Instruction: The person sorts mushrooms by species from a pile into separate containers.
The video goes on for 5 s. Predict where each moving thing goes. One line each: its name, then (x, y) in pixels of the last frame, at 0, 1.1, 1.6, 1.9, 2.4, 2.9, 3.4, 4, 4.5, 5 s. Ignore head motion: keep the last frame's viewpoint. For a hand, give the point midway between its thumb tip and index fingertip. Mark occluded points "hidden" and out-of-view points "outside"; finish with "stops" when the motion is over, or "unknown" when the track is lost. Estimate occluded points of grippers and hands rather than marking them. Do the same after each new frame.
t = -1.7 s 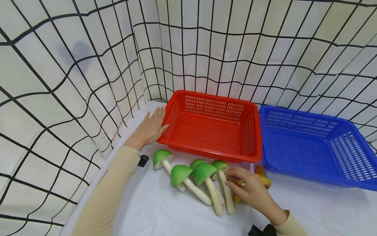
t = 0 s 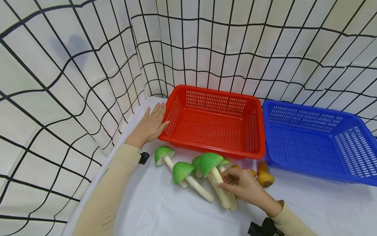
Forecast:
green-capped mushroom with white stem: (216, 174) (221, 143) (217, 127) (217, 119) (216, 113) (216, 109) (215, 111) (210, 119) (204, 120) (208, 117)
right hand: (212, 182) (216, 153) (212, 136) (211, 128) (210, 120) (210, 116) (208, 117) (204, 124) (198, 123) (202, 121)

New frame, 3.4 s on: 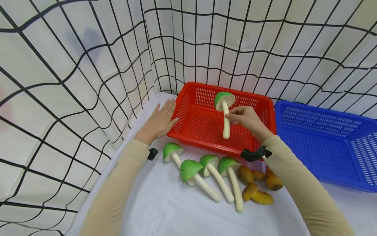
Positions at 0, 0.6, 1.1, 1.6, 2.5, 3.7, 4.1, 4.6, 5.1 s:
green-capped mushroom with white stem: (226, 110) (221, 119) (215, 119) (218, 116) (216, 127) (214, 130) stops
right hand: (219, 116) (214, 123) (208, 122) (211, 120) (211, 128) (211, 131) (216, 148) (223, 174) (213, 181)

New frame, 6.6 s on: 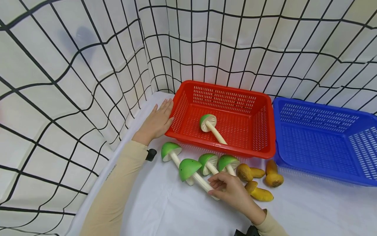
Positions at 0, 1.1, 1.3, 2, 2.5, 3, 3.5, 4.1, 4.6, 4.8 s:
green-capped mushroom with white stem: (197, 178) (197, 177) (197, 175) (205, 172) (213, 166) (219, 159) (232, 139) (229, 126) (229, 117) (229, 115)
right hand: (200, 187) (200, 188) (202, 187) (208, 185) (216, 179) (223, 171) (235, 154) (232, 138) (231, 128) (230, 125)

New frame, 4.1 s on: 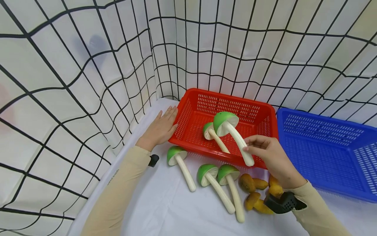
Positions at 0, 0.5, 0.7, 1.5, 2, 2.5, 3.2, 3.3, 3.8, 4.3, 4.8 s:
green-capped mushroom with white stem: (233, 133) (233, 125) (233, 122) (235, 121) (234, 127) (235, 131) (237, 136) stops
right hand: (235, 145) (234, 136) (234, 132) (234, 128) (233, 133) (232, 136) (233, 134) (233, 134) (243, 146) (239, 183) (232, 188)

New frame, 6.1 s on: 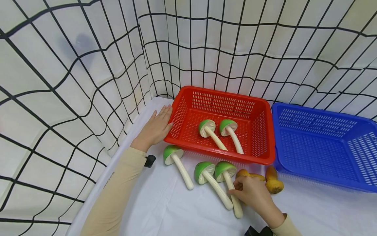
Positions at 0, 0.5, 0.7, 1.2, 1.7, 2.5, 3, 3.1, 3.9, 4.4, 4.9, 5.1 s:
green-capped mushroom with white stem: (230, 183) (230, 182) (230, 181) (231, 179) (230, 178) (231, 172) (234, 163) (235, 159) (239, 146) (239, 135) (236, 123) (235, 119)
right hand: (224, 192) (225, 187) (225, 186) (225, 183) (225, 184) (227, 178) (230, 170) (231, 166) (234, 153) (233, 141) (230, 130) (229, 125)

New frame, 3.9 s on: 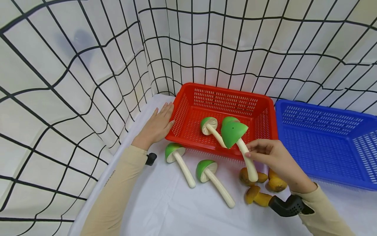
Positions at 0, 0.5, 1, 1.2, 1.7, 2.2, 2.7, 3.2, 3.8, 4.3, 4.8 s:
green-capped mushroom with white stem: (242, 144) (242, 133) (239, 121) (237, 117) (233, 112) (229, 118) (227, 125) (226, 125) (221, 127) stops
right hand: (236, 152) (236, 140) (233, 128) (232, 123) (228, 118) (224, 123) (221, 127) (222, 128) (221, 128) (223, 130) (227, 149)

